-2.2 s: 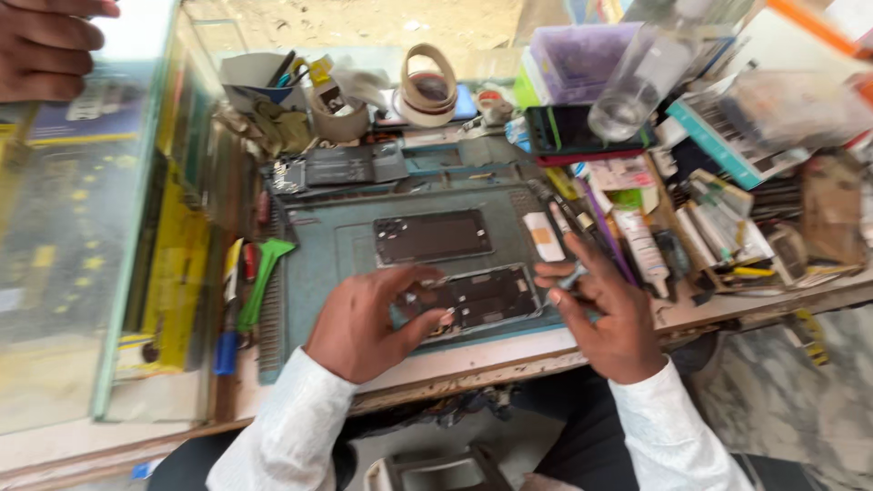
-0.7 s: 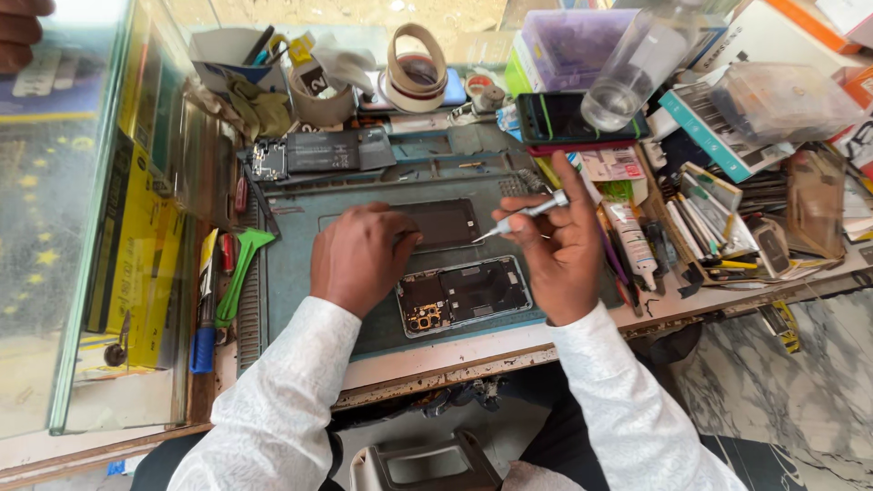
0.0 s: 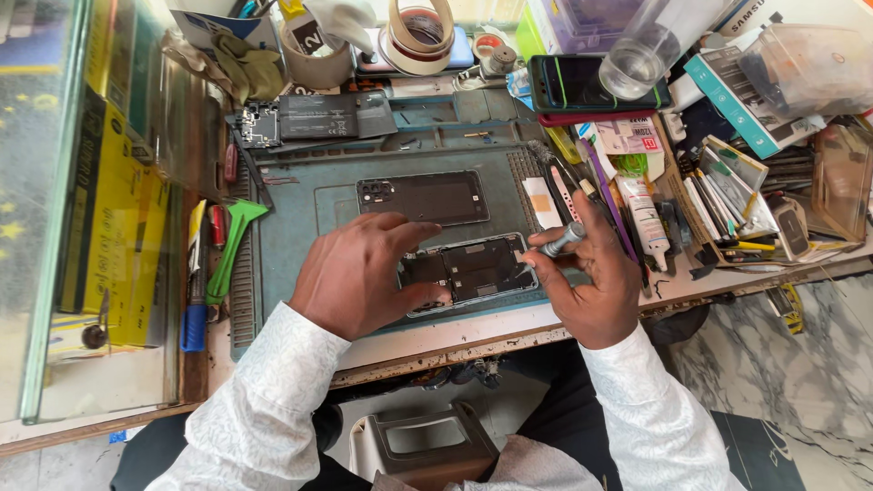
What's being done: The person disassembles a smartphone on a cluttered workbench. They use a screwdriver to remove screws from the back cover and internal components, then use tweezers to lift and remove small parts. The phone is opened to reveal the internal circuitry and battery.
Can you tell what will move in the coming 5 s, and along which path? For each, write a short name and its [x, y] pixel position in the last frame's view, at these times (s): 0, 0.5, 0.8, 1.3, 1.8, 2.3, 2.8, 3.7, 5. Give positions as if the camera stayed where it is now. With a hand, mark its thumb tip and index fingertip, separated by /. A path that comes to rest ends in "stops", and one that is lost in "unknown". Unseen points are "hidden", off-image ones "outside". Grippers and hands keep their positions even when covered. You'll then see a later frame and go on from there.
silver precision screwdriver: [557, 243] [562, 254] [557, 261] [554, 269] [563, 260] [552, 259] [566, 247] [562, 255] [565, 278]
left hand: [438, 298]/[432, 229] [437, 329]/[427, 232] [439, 328]/[424, 238] [345, 367]/[239, 154] [444, 259]/[431, 199] [448, 282]/[449, 234] [465, 287]/[465, 234] [464, 296]/[468, 263] [481, 282]/[490, 274]
right hand: [534, 256]/[577, 193] [537, 264]/[577, 204] [531, 272]/[562, 219] [542, 280]/[546, 238] [561, 271]/[557, 233] [570, 254]/[557, 215] [558, 256]/[571, 208] [591, 257]/[575, 204] [568, 287]/[563, 246]

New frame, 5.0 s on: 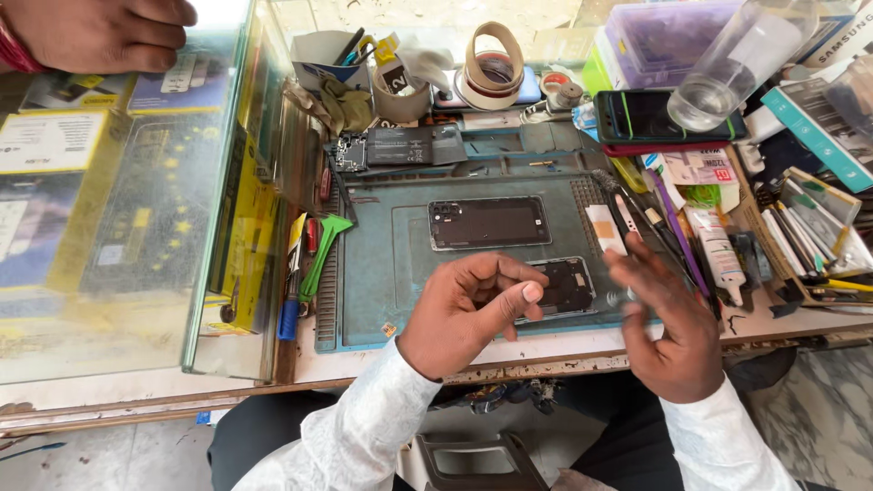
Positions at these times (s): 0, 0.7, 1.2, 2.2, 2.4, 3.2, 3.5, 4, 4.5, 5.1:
silver precision screwdriver: [617, 296] [614, 281] [619, 280] [616, 282] [615, 279] [612, 283] [618, 284] [613, 282] [626, 274] [623, 259]
left hand: [536, 290]/[544, 285] [527, 314]/[519, 293] [529, 314]/[523, 293] [531, 315]/[520, 296] [529, 314]/[519, 296] [479, 237]/[488, 241] [486, 237]/[495, 242] [495, 248]/[503, 249] [516, 272]/[512, 264] [526, 275]/[523, 272]
right hand: [620, 306]/[615, 264] [616, 293]/[614, 252] [618, 286]/[617, 250] [627, 288]/[621, 245] [623, 290]/[620, 242] [634, 292]/[617, 241] [633, 290]/[620, 242] [619, 296]/[616, 247] [618, 286]/[654, 223] [612, 269]/[664, 214]

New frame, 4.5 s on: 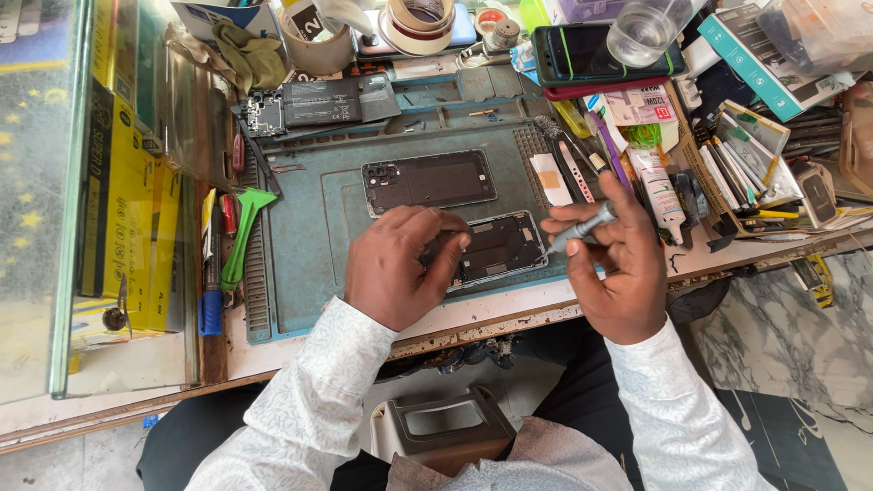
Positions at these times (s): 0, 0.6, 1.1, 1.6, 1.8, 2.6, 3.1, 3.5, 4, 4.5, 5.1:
silver precision screwdriver: [578, 232] [574, 216] [580, 208] [576, 200] [573, 201] [564, 198] [565, 201] [564, 200] [565, 199] [561, 203] [564, 207]
left hand: [463, 240]/[458, 232] [476, 241]/[473, 239] [410, 193]/[410, 192] [449, 228]/[431, 209] [449, 234]/[437, 217] stops
right hand: [570, 244]/[604, 174] [564, 228]/[613, 163] [569, 217]/[617, 158] [557, 213]/[589, 156] [555, 212]/[585, 157] [556, 209]/[559, 155] [567, 211]/[570, 157] [574, 210]/[571, 154] [568, 208]/[569, 151] [572, 204]/[565, 154] [576, 210]/[568, 159]

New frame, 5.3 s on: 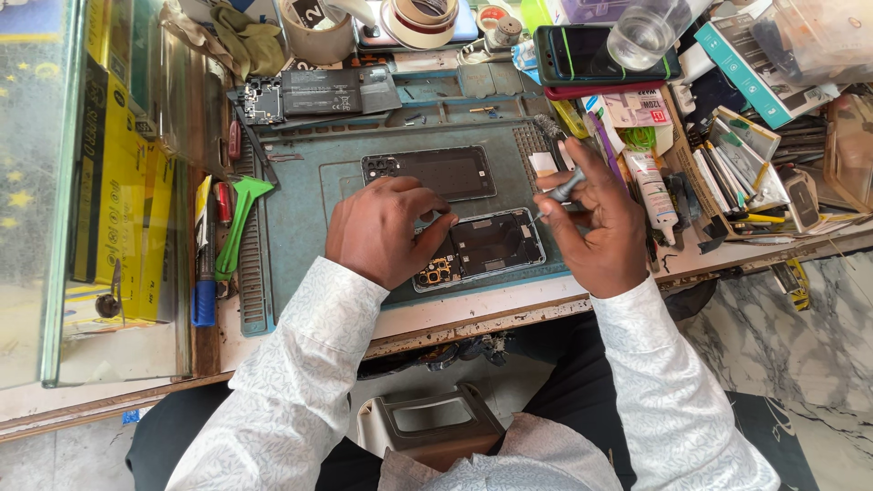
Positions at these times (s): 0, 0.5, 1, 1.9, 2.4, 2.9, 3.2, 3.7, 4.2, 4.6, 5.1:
silver precision screwdriver: [561, 192] [560, 191] [567, 198] [537, 205] [534, 206] [556, 200] [564, 196] [556, 199] [548, 196] [555, 198] [549, 191]
left hand: [448, 222]/[435, 214] [451, 227]/[439, 217] [451, 228]/[438, 219] [476, 245]/[469, 236] [470, 244]/[473, 233] [406, 177]/[403, 172] [411, 181]/[407, 177] [417, 187]/[412, 183] [418, 190]/[410, 186] stops
right hand: [545, 206]/[570, 138] [546, 205]/[575, 139] [556, 207]/[581, 144] [521, 221]/[561, 149] [517, 221]/[558, 150] [541, 210]/[587, 147] [543, 205]/[584, 146] [536, 209]/[565, 150] [533, 212]/[545, 153] [539, 211]/[564, 147] [546, 195]/[553, 141]

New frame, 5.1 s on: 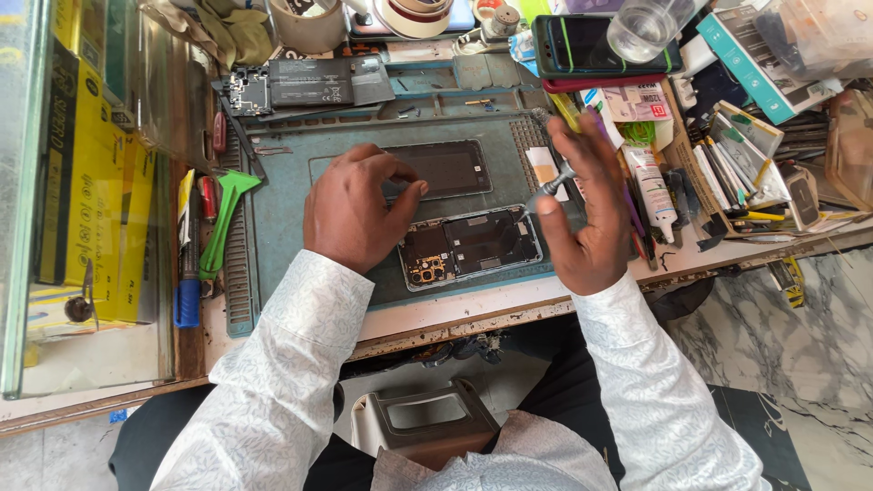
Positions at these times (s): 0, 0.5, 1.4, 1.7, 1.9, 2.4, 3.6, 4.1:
silver precision screwdriver: [550, 190] [544, 195] [544, 192] [541, 196] [546, 190] [545, 183] [521, 178] [554, 168]
left hand: [420, 188]/[410, 182] [424, 198]/[417, 192] [423, 198]/[415, 192] [422, 198]/[414, 192] [424, 198]/[416, 191] [425, 198]/[417, 190] [452, 223]/[450, 216] [405, 188]/[400, 183]
right hand: [547, 193]/[556, 137] [555, 197]/[540, 157] [544, 203]/[547, 146] [545, 197]/[547, 142] [545, 191]/[547, 142] [539, 197]/[548, 147] [523, 189]/[552, 124] [547, 180]/[564, 123]

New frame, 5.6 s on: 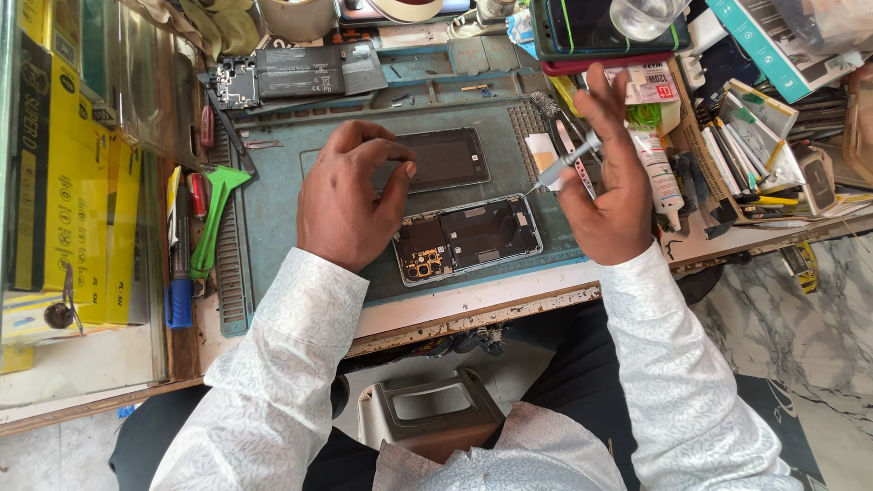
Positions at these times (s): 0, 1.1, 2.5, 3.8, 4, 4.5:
silver precision screwdriver: [562, 165] [552, 163] [552, 168] [563, 161] [564, 165] [506, 172]
left hand: [406, 169]/[407, 161] [412, 179]/[413, 171] [421, 188]/[419, 180] [425, 191]/[421, 181] [425, 189]/[421, 182] [445, 219]/[442, 200]
right hand: [561, 168]/[576, 100] [564, 173]/[555, 102] [573, 173]/[557, 107] [549, 174]/[576, 100] [561, 185]/[590, 100] [498, 186]/[533, 107]

